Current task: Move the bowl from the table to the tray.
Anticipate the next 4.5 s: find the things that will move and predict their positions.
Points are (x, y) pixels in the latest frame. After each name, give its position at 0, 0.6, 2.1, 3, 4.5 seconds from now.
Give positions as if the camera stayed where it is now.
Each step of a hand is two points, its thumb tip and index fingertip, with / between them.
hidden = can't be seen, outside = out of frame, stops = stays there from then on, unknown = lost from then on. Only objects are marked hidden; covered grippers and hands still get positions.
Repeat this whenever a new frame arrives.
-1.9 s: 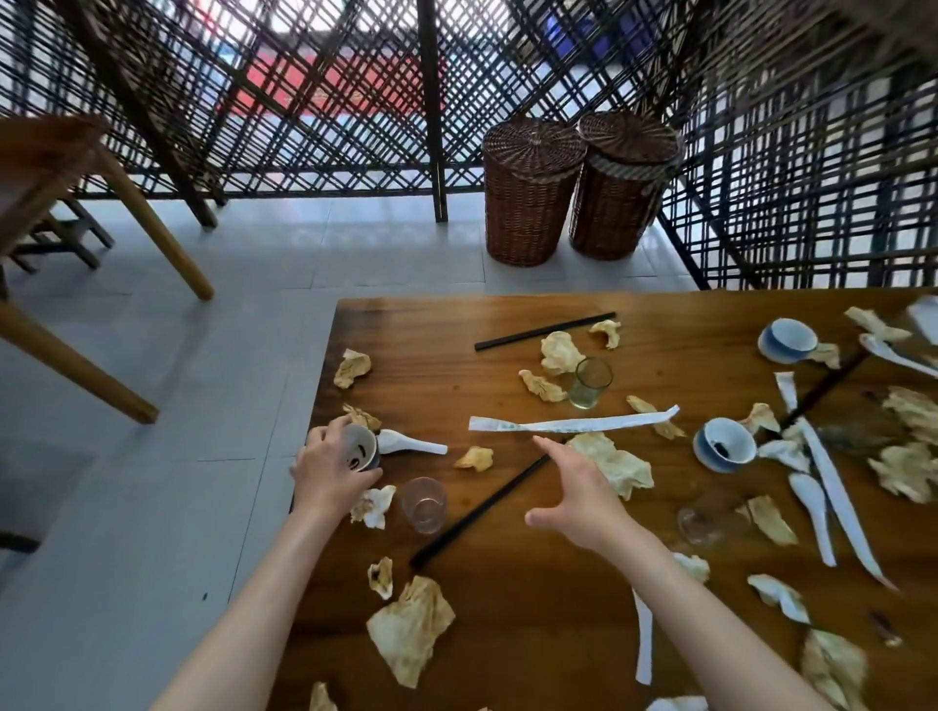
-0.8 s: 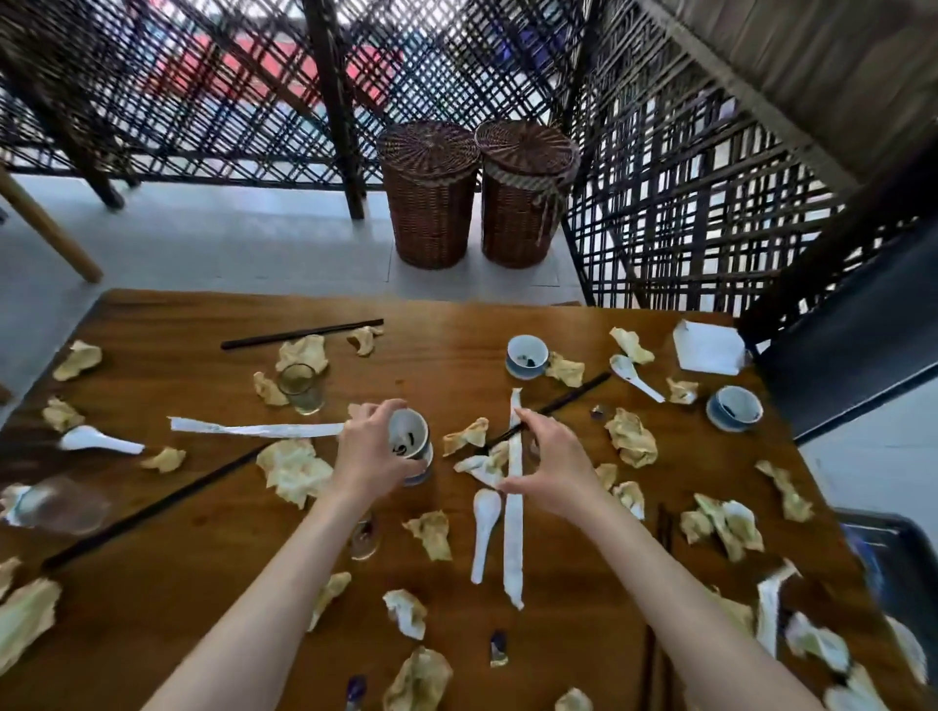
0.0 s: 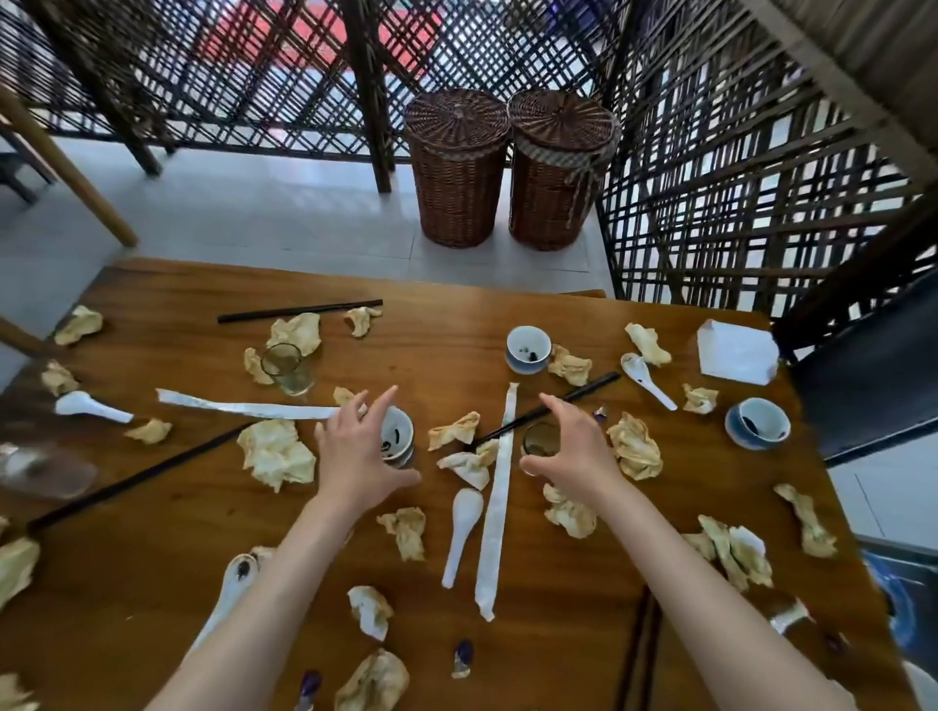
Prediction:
small blue-and-white bowl with dark sauce: (758, 424) hidden (571, 338) (531, 333) (527, 338)
left hand: (421, 466)/(390, 385) (539, 434)/(525, 413) (458, 378)/(445, 360) (433, 384)/(422, 366) (422, 415)/(390, 379)
right hand: (515, 457)/(541, 389) (706, 434)/(734, 382) (560, 350)/(562, 312) (507, 361)/(541, 317) (505, 366)/(531, 313)

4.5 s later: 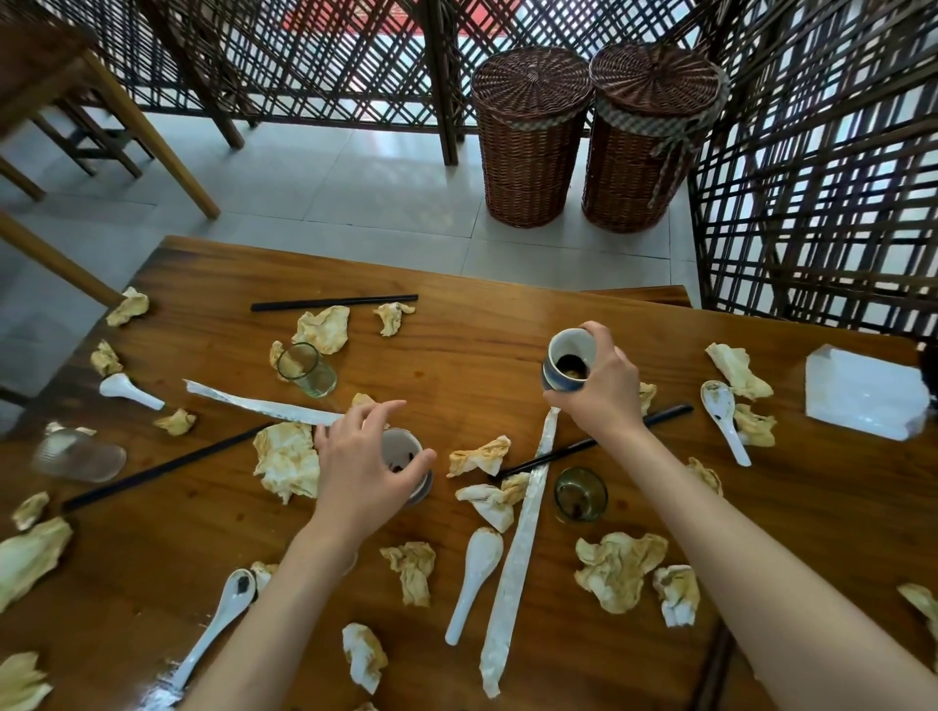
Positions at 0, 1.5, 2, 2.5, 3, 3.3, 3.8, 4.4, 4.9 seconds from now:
small blue-and-white bowl with sauce streaks: (402, 454) (405, 462) (526, 548) outside outside outside outside outside outside
small blue-and-white bowl: (418, 487) (411, 492) (519, 574) outside outside outside outside hidden hidden
small blue-and-white bowl with dark specks: (557, 381) (542, 459) (718, 637) outside outside outside outside outside outside
small blue-and-white bowl with dark sauce: (572, 358) (560, 454) (812, 706) hidden hidden hidden outside outside outside
left hand: (433, 443)/(402, 397) (433, 501)/(407, 422) (543, 586)/(525, 479) outside outside outside outside outside outside
right hand: (543, 388)/(581, 326) (524, 461)/(594, 390) (677, 613)/(809, 543) outside outside outside outside outside outside

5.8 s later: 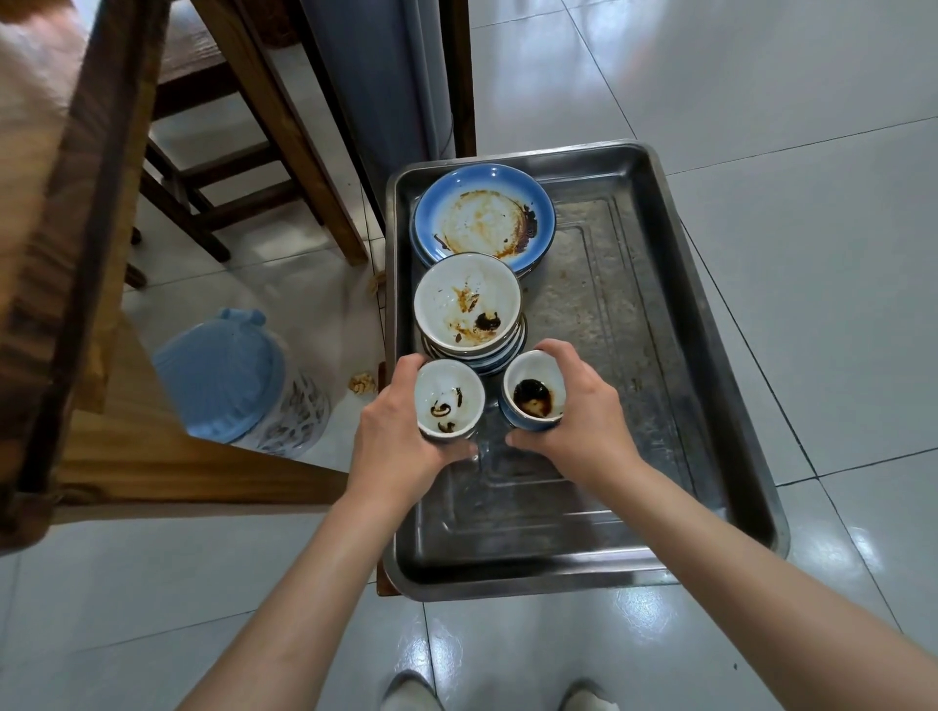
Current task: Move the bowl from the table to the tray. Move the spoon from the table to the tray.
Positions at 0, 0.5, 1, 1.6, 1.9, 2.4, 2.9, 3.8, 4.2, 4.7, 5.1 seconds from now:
left hand: (482, 446)/(440, 369) (479, 449)/(428, 348) (470, 456)/(370, 294) unknown
right hand: (503, 435)/(532, 350) (509, 440)/(541, 319) (527, 464)/(573, 290) unknown

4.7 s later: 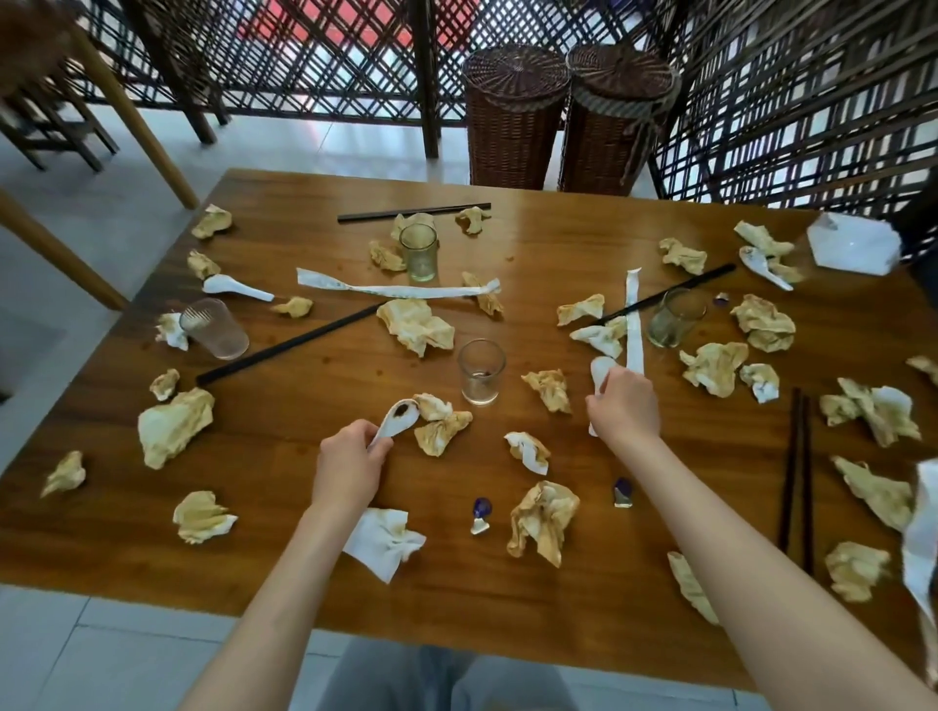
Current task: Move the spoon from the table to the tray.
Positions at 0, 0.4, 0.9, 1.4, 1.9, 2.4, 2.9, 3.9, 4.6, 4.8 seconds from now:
white soup spoon with dark stain: (394, 422) (372, 388) (337, 372) (329, 420) (357, 473) (520, 508) (750, 439) (759, 306) (738, 294) (740, 294)
white soup spoon with brown residue: (601, 375) (601, 372) (593, 368) (577, 387) (626, 463) (834, 604) outside (791, 248) (753, 256) (755, 259)
left hand: (388, 433)/(378, 428) (364, 398)/(365, 402) (329, 382)/(330, 388) (319, 435)/(322, 445) (348, 496)/(348, 506) (502, 530)/(500, 536) (740, 456)/(737, 477) (762, 316)/(768, 325) (739, 300)/(738, 306) (743, 301)/(740, 306)
right hand: (590, 393)/(601, 391) (592, 394)/(599, 385) (600, 394)/(601, 380) (594, 402)/(586, 411) (642, 486)/(641, 478) (843, 647)/(802, 640) outside (802, 262)/(787, 272) (761, 275)/(760, 278) (758, 278)/(764, 280)

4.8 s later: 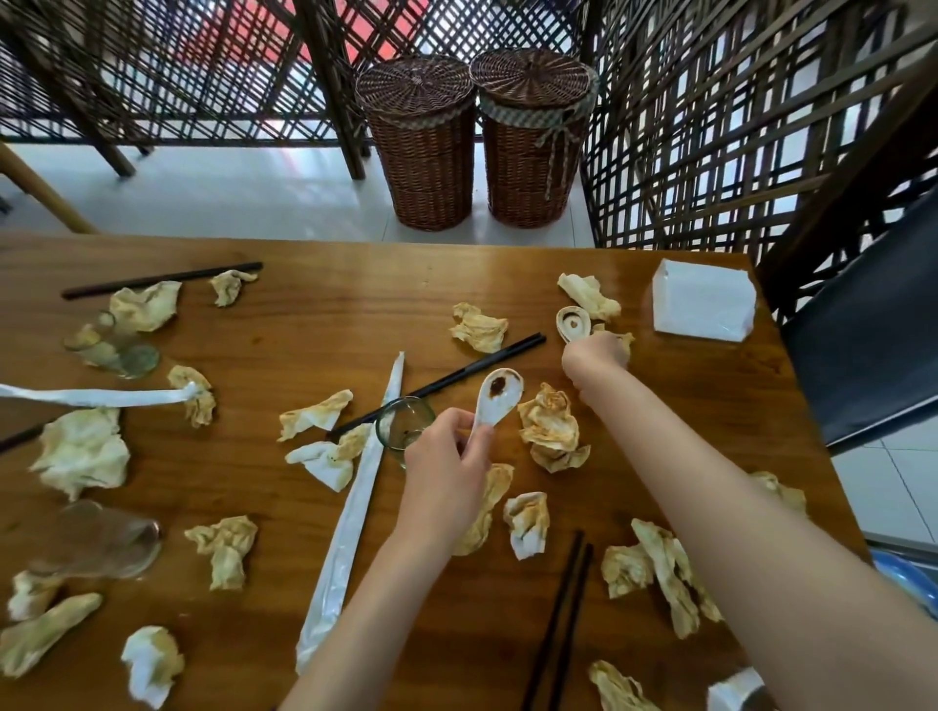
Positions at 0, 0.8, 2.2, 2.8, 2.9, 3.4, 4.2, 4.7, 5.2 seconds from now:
white soup spoon with dark stain: (495, 400) (432, 572) outside outside outside outside outside outside outside
white soup spoon with brown residue: (573, 325) (703, 555) outside outside outside outside outside outside outside
white soup spoon: (569, 333) (712, 584) outside outside outside outside outside outside outside
left hand: (490, 414)/(492, 419) (424, 598)/(430, 631) outside outside outside outside outside outside outside
right hand: (576, 352)/(593, 349) (719, 604)/(693, 586) outside outside outside outside outside outside outside

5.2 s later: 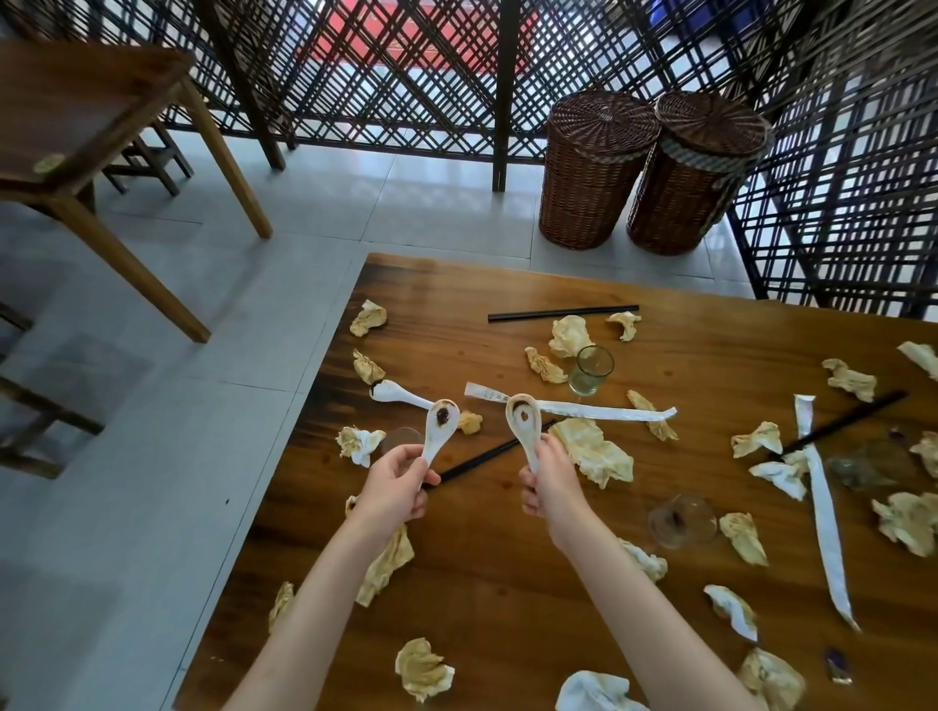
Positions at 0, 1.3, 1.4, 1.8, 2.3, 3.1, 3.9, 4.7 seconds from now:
white soup spoon with dark stain: (438, 430) (472, 429) (479, 427) (495, 430) (505, 427) (512, 423) (505, 410) (506, 406)
white soup spoon with brown residue: (525, 425) (526, 429) (524, 428) (519, 423) (524, 414) (529, 407) (512, 395) (512, 391)
white soup spoon: (522, 430) (529, 435) (526, 434) (522, 429) (529, 418) (533, 411) (516, 398) (515, 393)
left hand: (429, 454)/(434, 448) (450, 462)/(454, 462) (462, 460)/(463, 466) (477, 464)/(476, 465) (483, 481)/(490, 481) (493, 477)/(499, 495) (407, 386)/(405, 385) (411, 396)/(411, 384)
right hand: (538, 438)/(526, 431) (527, 432)/(508, 428) (522, 430)/(504, 426) (515, 423)/(492, 422) (519, 421)/(498, 415) (517, 418)/(501, 411) (499, 415)/(489, 402) (499, 412)/(492, 399)

